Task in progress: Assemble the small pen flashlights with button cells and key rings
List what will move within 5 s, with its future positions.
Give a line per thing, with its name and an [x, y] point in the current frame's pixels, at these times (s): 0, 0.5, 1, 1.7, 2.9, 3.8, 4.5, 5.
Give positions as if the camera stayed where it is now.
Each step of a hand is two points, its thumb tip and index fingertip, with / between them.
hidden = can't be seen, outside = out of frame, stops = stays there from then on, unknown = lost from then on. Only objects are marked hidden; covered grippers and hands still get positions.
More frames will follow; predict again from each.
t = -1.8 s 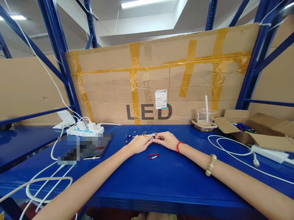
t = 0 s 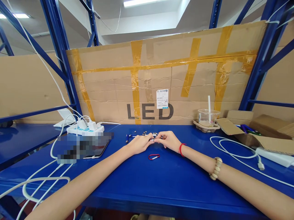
right hand: [153, 140]/[157, 142] [153, 136]/[158, 143] [153, 132]/[155, 142] [152, 134]/[153, 144] [152, 137]/[154, 142] [153, 137]/[154, 137] [153, 137]/[154, 137] [154, 135]/[153, 134]

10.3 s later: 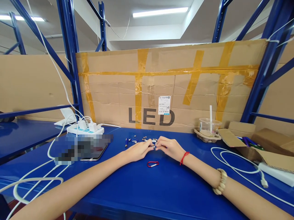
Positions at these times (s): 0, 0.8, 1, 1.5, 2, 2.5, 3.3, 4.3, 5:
silver carabiner clip: [155, 145] [157, 144] [161, 144] [161, 144] [161, 143] [158, 144] [156, 145] stops
left hand: [153, 148]/[152, 149] [153, 148]/[157, 146] [153, 146]/[156, 144] [149, 141]/[150, 142] stops
right hand: [156, 147]/[158, 150] [154, 146]/[158, 148] [160, 136]/[163, 143] [162, 140]/[163, 139] [160, 145]/[161, 144] [159, 146]/[157, 143] [159, 144]/[161, 146] [162, 134]/[160, 134] [158, 137]/[156, 134]

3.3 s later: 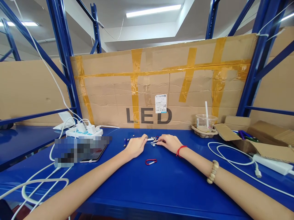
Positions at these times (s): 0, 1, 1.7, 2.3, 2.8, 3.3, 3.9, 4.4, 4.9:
silver carabiner clip: [154, 143] [153, 144] [153, 144] [153, 144] [153, 144] [153, 144] [154, 145] [155, 148] [157, 150]
left hand: [147, 139]/[147, 139] [147, 139]/[147, 139] [147, 140]/[147, 139] [149, 140]/[149, 140] [149, 141]/[148, 141] [150, 141]/[149, 142] [152, 145]/[154, 144] [153, 150]/[155, 146] [154, 152]/[156, 149]
right hand: [157, 142]/[159, 144] [159, 132]/[157, 132] [155, 135]/[153, 132] [155, 135]/[153, 136] [155, 134]/[159, 138] [154, 134]/[153, 139] [153, 135]/[155, 143] [151, 137]/[153, 146] [150, 139]/[155, 149]

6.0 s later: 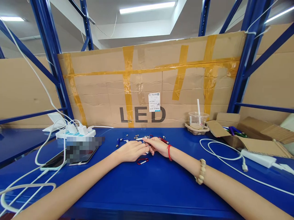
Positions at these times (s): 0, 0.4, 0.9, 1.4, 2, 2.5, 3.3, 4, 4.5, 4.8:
small metal key ring: hidden hidden [141, 137] [142, 140] [143, 141] [142, 139] [137, 133] [137, 135] [139, 137] [140, 137]
left hand: [146, 153]/[148, 150] [147, 150]/[148, 149] [140, 139]/[143, 137] [141, 144]/[144, 143] [142, 145]/[146, 144] [142, 142]/[145, 141] [136, 133]/[139, 134] [139, 133]/[140, 137] [141, 135]/[141, 140] [141, 135]/[141, 141]
right hand: [142, 138]/[145, 147] [144, 136]/[146, 143] [141, 141]/[139, 139] [138, 146]/[136, 153] [142, 147]/[139, 149] [141, 147]/[138, 148] [140, 143]/[139, 146] [142, 140]/[138, 139] [142, 141]/[139, 139] [142, 141]/[141, 140]

